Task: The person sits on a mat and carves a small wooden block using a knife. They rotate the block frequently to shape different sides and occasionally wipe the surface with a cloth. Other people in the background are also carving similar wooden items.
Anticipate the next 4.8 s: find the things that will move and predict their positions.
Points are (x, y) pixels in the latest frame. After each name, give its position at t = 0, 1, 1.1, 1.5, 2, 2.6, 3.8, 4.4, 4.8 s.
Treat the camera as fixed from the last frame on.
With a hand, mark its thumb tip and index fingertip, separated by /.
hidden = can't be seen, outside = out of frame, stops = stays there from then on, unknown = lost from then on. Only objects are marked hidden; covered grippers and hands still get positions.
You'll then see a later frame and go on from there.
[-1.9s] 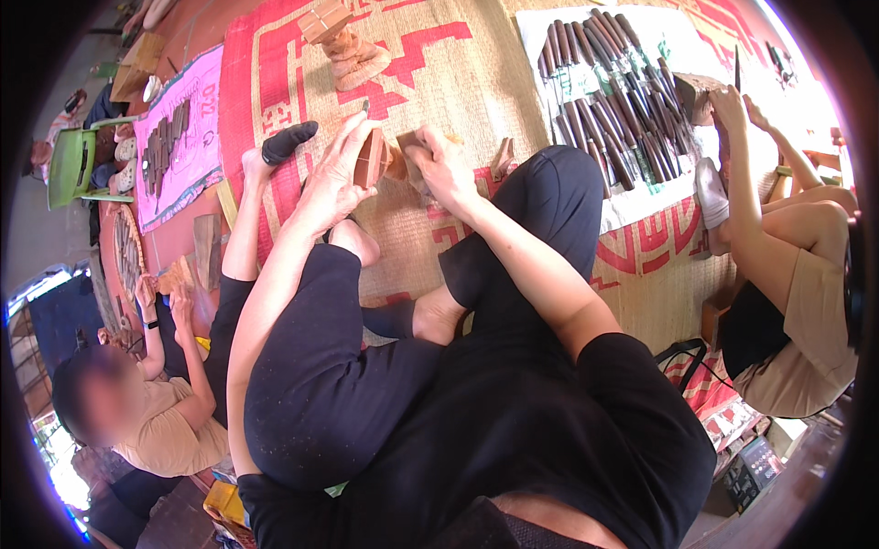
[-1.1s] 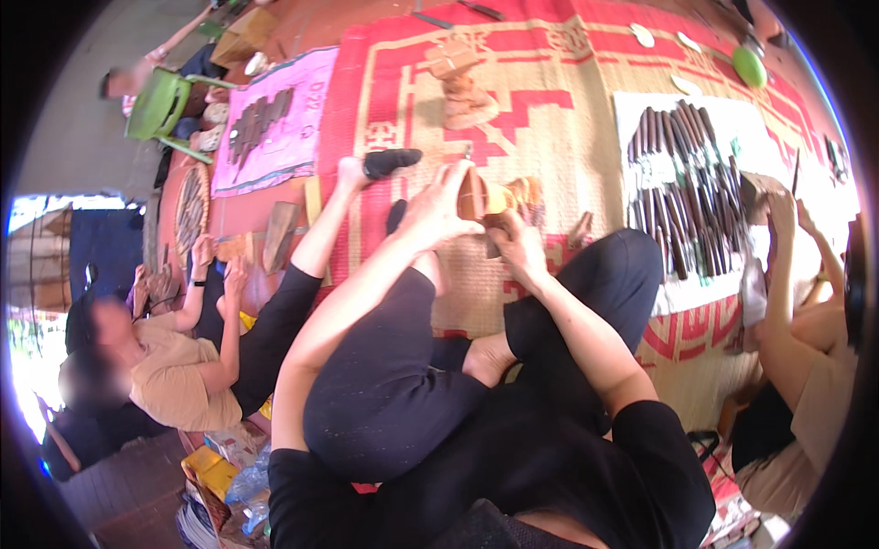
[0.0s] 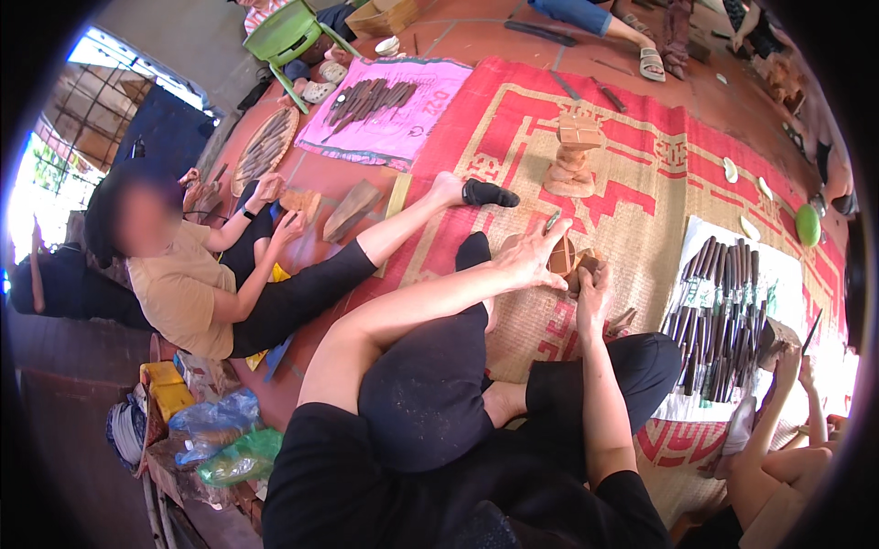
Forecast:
small brown piece of sandpaper: (580, 277) (572, 277) (553, 290) (558, 275) (538, 288) (560, 281) (552, 287) (574, 281) (571, 280)
left hand: (563, 292)/(565, 221) (551, 287)/(570, 219) (549, 284)/(566, 218) (559, 270)/(556, 209) (560, 265)/(545, 207) (560, 268)/(548, 210) (553, 275)/(564, 214) (536, 277)/(565, 226) (541, 282)/(566, 229)
right hand: (582, 269)/(587, 264) (574, 269)/(581, 268) (555, 282)/(562, 277) (561, 274)/(569, 271) (540, 287)/(545, 284) (562, 276)/(569, 273) (553, 284)/(556, 279) (572, 284)/(580, 280) (570, 282)/(579, 274)

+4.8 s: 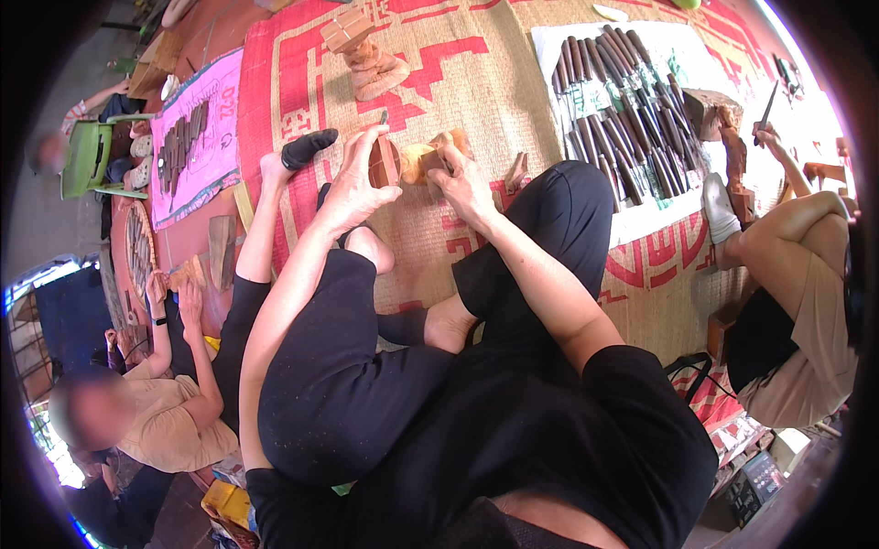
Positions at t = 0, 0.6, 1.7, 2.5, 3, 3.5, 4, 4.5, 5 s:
carved wooden figurine with block base: (411, 162) (409, 163) (415, 160) (405, 159) (405, 161) (408, 164) (430, 161) (434, 153) (429, 151)
small brown piece of sandpaper: (434, 167) (430, 155) (416, 197) (422, 153) (430, 156) (426, 156) (463, 168) stops
left hand: (398, 193)/(386, 128) (399, 195)/(396, 130) (401, 189)/(388, 124) (403, 188)/(384, 124) (407, 185)/(385, 126) (409, 195)/(390, 126) (433, 193)/(421, 123) (439, 184)/(427, 117) (435, 176)/(414, 116)
right hand: (433, 171)/(439, 157) (428, 164)/(435, 158) (416, 194)/(419, 186) (422, 161)/(433, 154) (432, 162)/(438, 151) (426, 161)/(422, 145) (455, 145)/(451, 140) (459, 146)/(453, 139) (448, 185)/(446, 178)

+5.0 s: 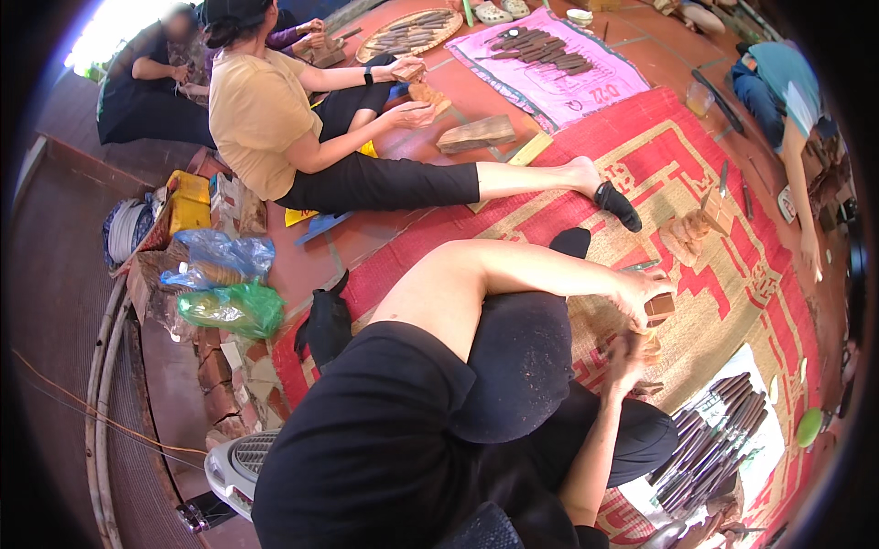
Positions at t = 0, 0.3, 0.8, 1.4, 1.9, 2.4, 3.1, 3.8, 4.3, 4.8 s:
right hand: (625, 341)/(629, 336) (647, 340)/(649, 337) (664, 325)/(665, 321) (654, 330)/(657, 324) (625, 342)/(632, 336) (663, 326)/(663, 318) (646, 330)/(652, 325) (642, 335)/(650, 330) (659, 322)/(664, 311) (655, 320)/(660, 307)

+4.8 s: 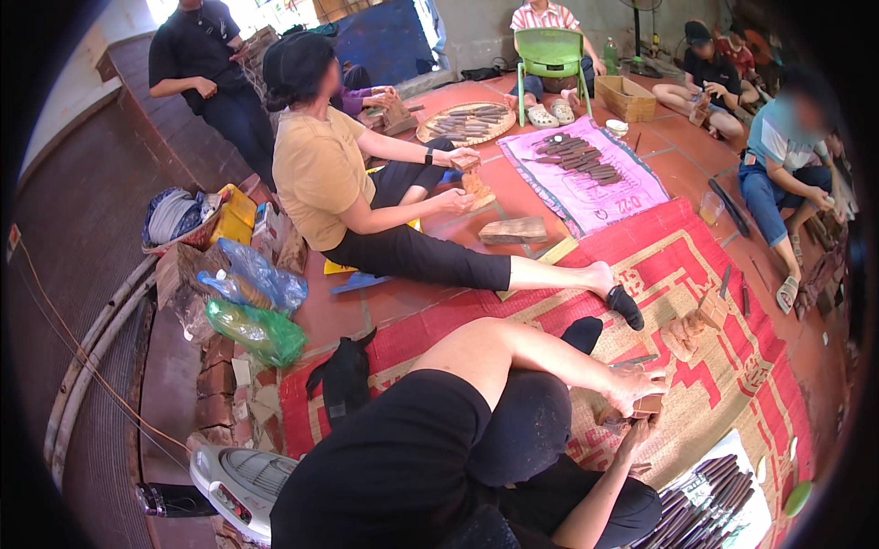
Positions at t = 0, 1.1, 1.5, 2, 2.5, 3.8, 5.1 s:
left hand: (623, 416)/(663, 392) (626, 413)/(665, 389) (626, 415)/(666, 392) (633, 408)/(667, 377) (631, 407)/(663, 370) (636, 406)/(665, 365) (641, 419)/(669, 377)
right hand: (648, 408)/(654, 397) (649, 408)/(656, 399) (649, 410)/(656, 400) (621, 413)/(628, 409) (613, 407)/(618, 404) (641, 409)/(644, 413) (645, 409)/(648, 406)

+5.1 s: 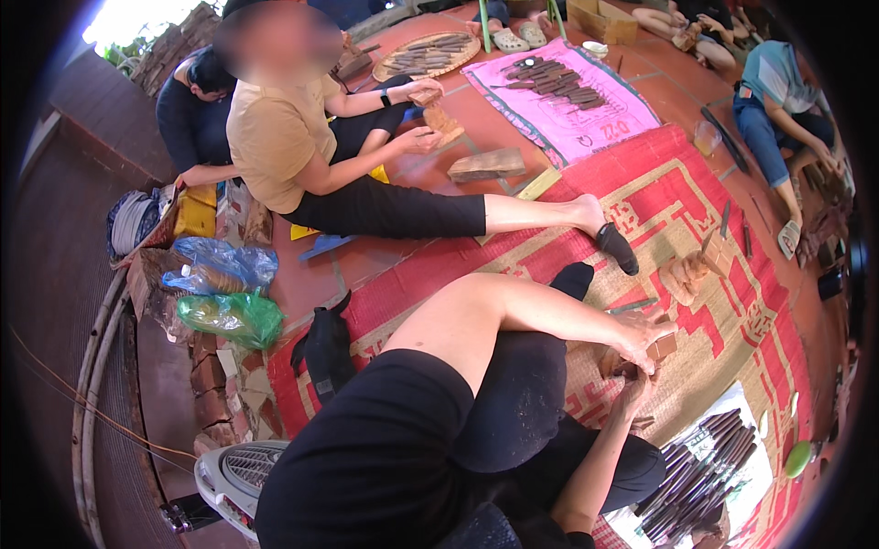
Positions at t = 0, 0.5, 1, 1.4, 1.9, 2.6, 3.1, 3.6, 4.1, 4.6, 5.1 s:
small brown piece of sandpaper: (630, 372) (630, 374) (632, 377) (632, 379) (627, 376) (618, 371) (643, 372) (641, 360) (639, 362) (655, 364) (642, 370)
left hand: (642, 374)/(672, 328) (645, 378)/(673, 331) (647, 376)/(673, 329) (648, 378)/(677, 330) (648, 355)/(678, 346) (639, 337)/(659, 361) (630, 341)/(667, 332) (624, 360)/(656, 334) (622, 360)/(660, 332) stops
right hand: (645, 360)/(649, 356) (646, 362)/(654, 357) (622, 353)/(630, 352) (645, 368)/(648, 369) (616, 360)/(615, 363) (625, 360)/(628, 362) (643, 370)/(645, 372) (638, 353)/(643, 346) (636, 355)/(640, 349) (659, 364)/(660, 361) (640, 366)/(642, 359)

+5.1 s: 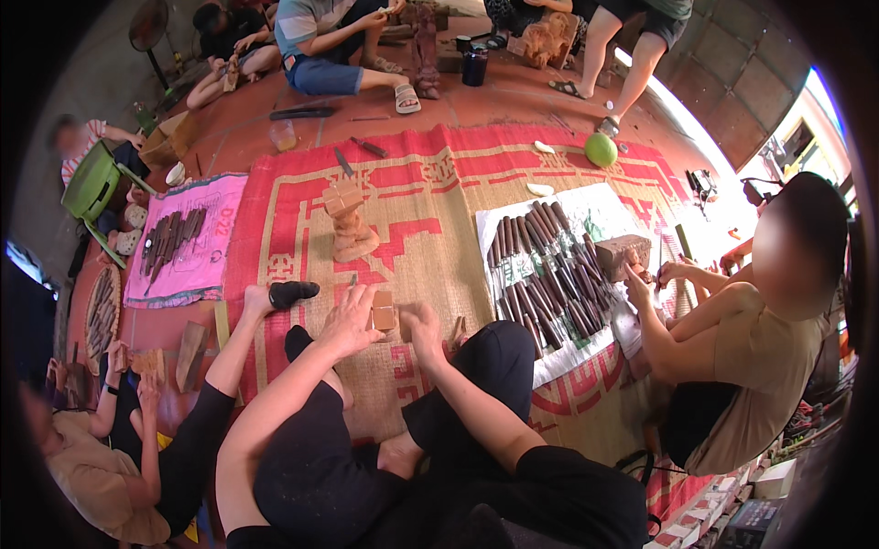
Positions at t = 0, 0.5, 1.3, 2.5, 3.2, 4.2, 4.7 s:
small brown piece of sandpaper: (407, 317) (400, 311) (392, 344) (390, 337) (402, 318) (420, 308) (394, 321)
left hand: (382, 338)/(374, 286) (380, 337)/(374, 287) (380, 335)/(377, 286) (379, 339)/(377, 285) (377, 336)/(375, 284) (361, 332)/(356, 284) (365, 342)/(369, 295)
right hand: (401, 318)/(397, 312) (401, 313)/(397, 308) (391, 340)/(387, 331) (387, 338)/(389, 324) (397, 318)/(397, 312) (418, 304)/(422, 306) (385, 321)/(388, 321)

